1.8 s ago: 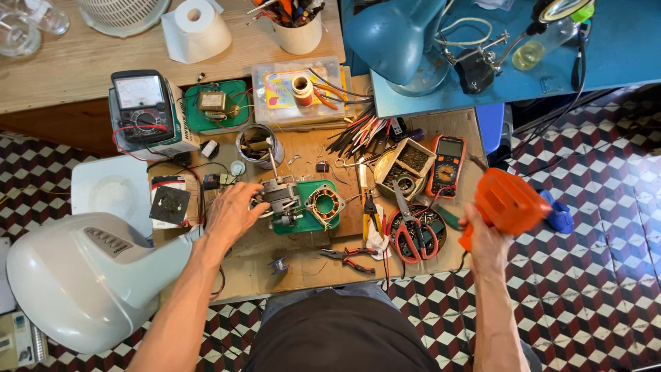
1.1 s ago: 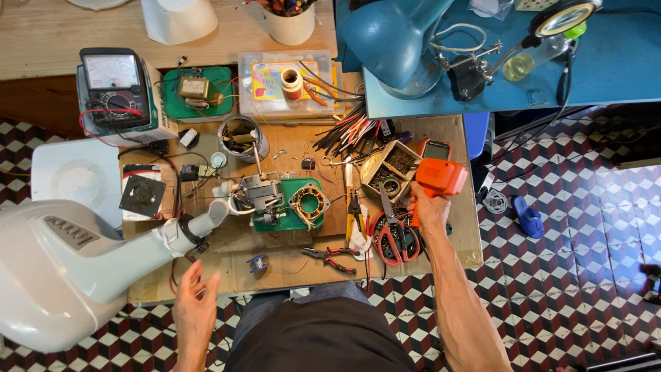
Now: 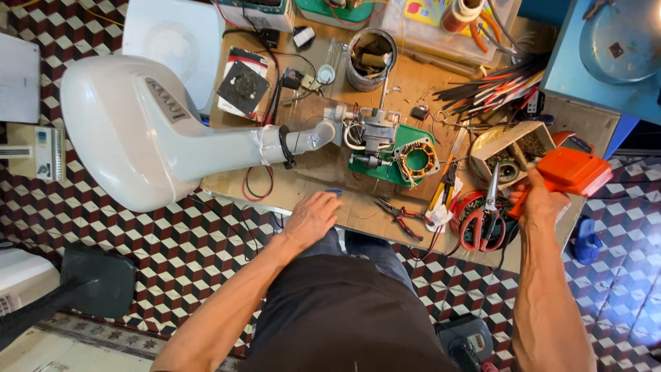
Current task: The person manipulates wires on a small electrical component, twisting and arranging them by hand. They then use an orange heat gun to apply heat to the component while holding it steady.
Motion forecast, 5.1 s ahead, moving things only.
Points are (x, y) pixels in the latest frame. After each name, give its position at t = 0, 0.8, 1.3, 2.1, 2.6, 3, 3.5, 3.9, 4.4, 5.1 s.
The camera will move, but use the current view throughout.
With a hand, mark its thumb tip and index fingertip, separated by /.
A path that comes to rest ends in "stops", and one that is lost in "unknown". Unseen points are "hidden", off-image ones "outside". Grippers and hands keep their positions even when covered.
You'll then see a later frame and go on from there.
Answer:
orange soldering gun: (568, 174) (531, 237) (493, 234) (433, 156) (432, 145) (482, 151) (591, 159) (595, 153) (587, 141) (590, 151)
blue spool of solder wire: (334, 193) (334, 193) hidden hidden hidden hidden (313, 83) (315, 84) (314, 84) hidden
left hand: (337, 216)/(337, 203) (361, 206)/(358, 202) (263, 155)/(271, 156) (357, 64)/(353, 64) (362, 69)/(357, 70) (360, 62)/(358, 60) (362, 57)/(357, 57) (363, 58)/(357, 58) (360, 55)/(356, 57) (357, 54)/(354, 55)
right hand: (531, 169)/(529, 173) (491, 221)/(500, 216) (445, 218)/(457, 208) (399, 158)/(399, 157) (397, 147)/(395, 150) (444, 144)/(444, 146) (559, 147)/(556, 151) (558, 142)/(551, 150) (549, 137)/(548, 156) (551, 143)/(547, 156)

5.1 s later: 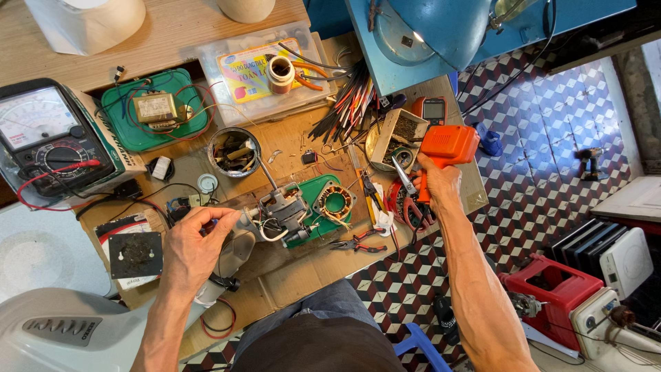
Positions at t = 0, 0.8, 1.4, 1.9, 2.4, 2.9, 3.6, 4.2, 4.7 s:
orange soldering gun: (447, 147) (373, 234) (347, 238) (343, 237) stops
left hand: (234, 217)/(232, 215) (248, 224)/(245, 223) stops
right hand: (421, 156)/(424, 162) (344, 254)/(341, 249) (322, 260)/(321, 256) (319, 258)/(319, 255) stops

